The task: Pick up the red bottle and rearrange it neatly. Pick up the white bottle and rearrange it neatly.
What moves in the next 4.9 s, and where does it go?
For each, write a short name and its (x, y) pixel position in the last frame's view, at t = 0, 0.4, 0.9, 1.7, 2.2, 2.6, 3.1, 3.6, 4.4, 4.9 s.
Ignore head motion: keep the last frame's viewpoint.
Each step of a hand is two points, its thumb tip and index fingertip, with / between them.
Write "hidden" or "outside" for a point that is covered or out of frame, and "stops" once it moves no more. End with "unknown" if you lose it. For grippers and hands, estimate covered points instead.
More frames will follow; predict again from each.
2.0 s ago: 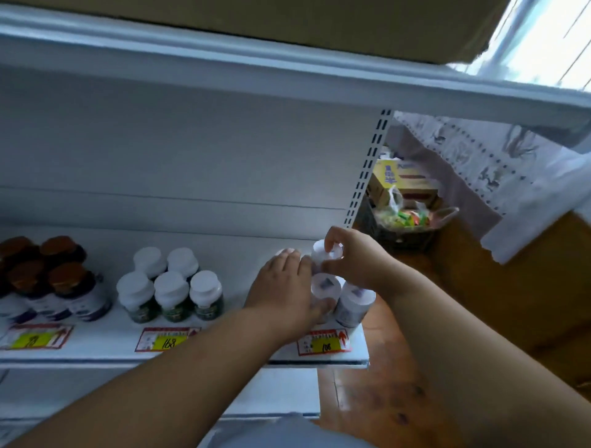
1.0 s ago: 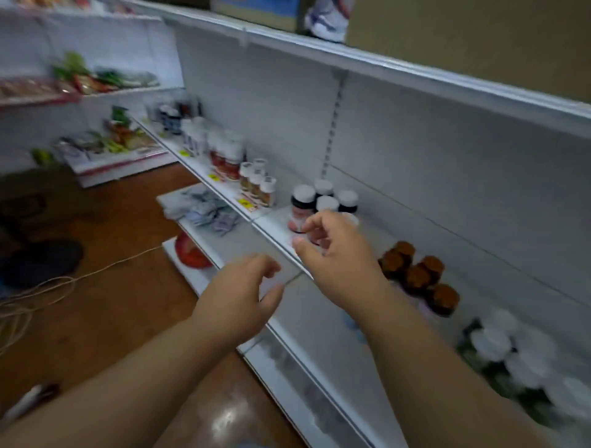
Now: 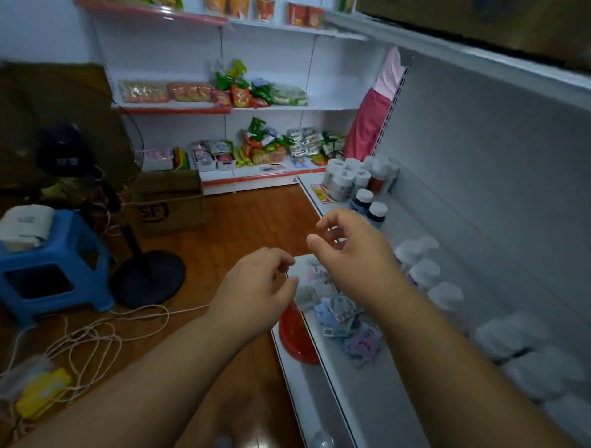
red-labelled bottle with white cap: (377, 178) (377, 178) (380, 169) (386, 165) (484, 295) outside outside outside (590, 396) (590, 396)
left hand: (299, 274)/(299, 257) (330, 188)/(331, 180) (343, 152)/(345, 149) (364, 165)/(373, 167) (441, 309)/(471, 290) (521, 367)/(550, 353) (578, 442)/outside (574, 430)/outside (419, 230)/(421, 225) (353, 167)/(357, 166)
right hand: (309, 235)/(316, 229) (367, 165)/(377, 157) (372, 168)/(383, 163) (397, 140)/(408, 138) (506, 270)/(530, 264) outside outside outside (456, 236)/(470, 234) (373, 150)/(381, 148)

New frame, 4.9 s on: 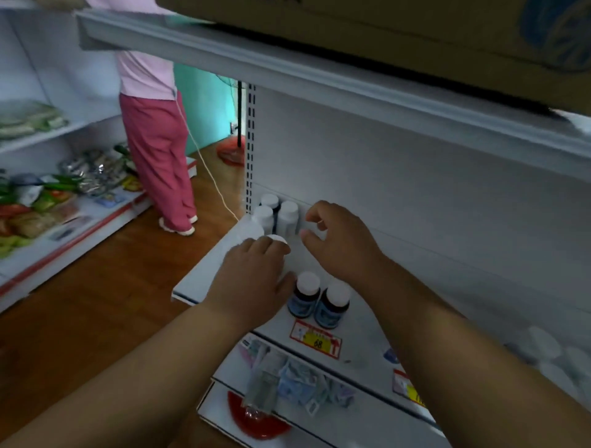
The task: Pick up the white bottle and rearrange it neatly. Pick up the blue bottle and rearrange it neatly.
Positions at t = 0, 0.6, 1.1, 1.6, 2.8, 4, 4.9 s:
white bottle with purple-blue label: (263, 221) (269, 216) (278, 214) (430, 294) (426, 304) stops
white bottle with purple-blue label: (288, 220) (288, 220) (288, 220) (288, 220) (288, 220) (342, 218) (483, 325)
left hand: (292, 270)/(284, 256) (239, 232)/(242, 211) (282, 234)/(276, 211) (385, 311)/(387, 279) (394, 289)/(375, 240) (330, 232)/(326, 207) (500, 391)/(467, 297)
right hand: (301, 229)/(305, 218) (271, 209)/(268, 198) (304, 202)/(307, 186) (445, 284)/(456, 262) (413, 268)/(404, 257) (349, 204)/(357, 200) (481, 323)/(488, 306)

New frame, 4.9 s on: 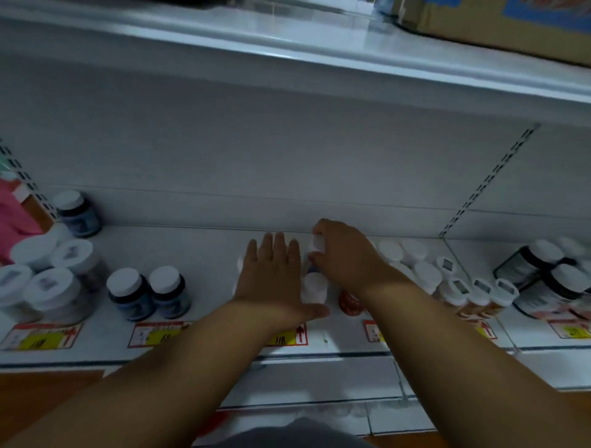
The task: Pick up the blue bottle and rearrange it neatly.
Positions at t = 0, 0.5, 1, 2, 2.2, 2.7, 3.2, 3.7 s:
white bottle with purple-blue label: (317, 251) (306, 256) hidden hidden hidden (279, 259) stops
dark blue bottle with white cap: (78, 214) (78, 214) (78, 214) (77, 200) (99, 196) (208, 262) (199, 293) (193, 294)
left hand: (330, 305)/(295, 232) (328, 296)/(293, 231) (167, 245)/(140, 204) (13, 220)/(8, 183) (67, 218)/(71, 189) (171, 301)/(176, 244) (172, 298)/(166, 264) (163, 298)/(162, 252)
right hand: (310, 252)/(315, 233) (304, 248)/(299, 240) (176, 211)/(175, 202) (60, 188)/(71, 171) (76, 168)/(81, 156) (184, 251)/(197, 224) (181, 292)/(191, 269) (177, 280)/(195, 245)

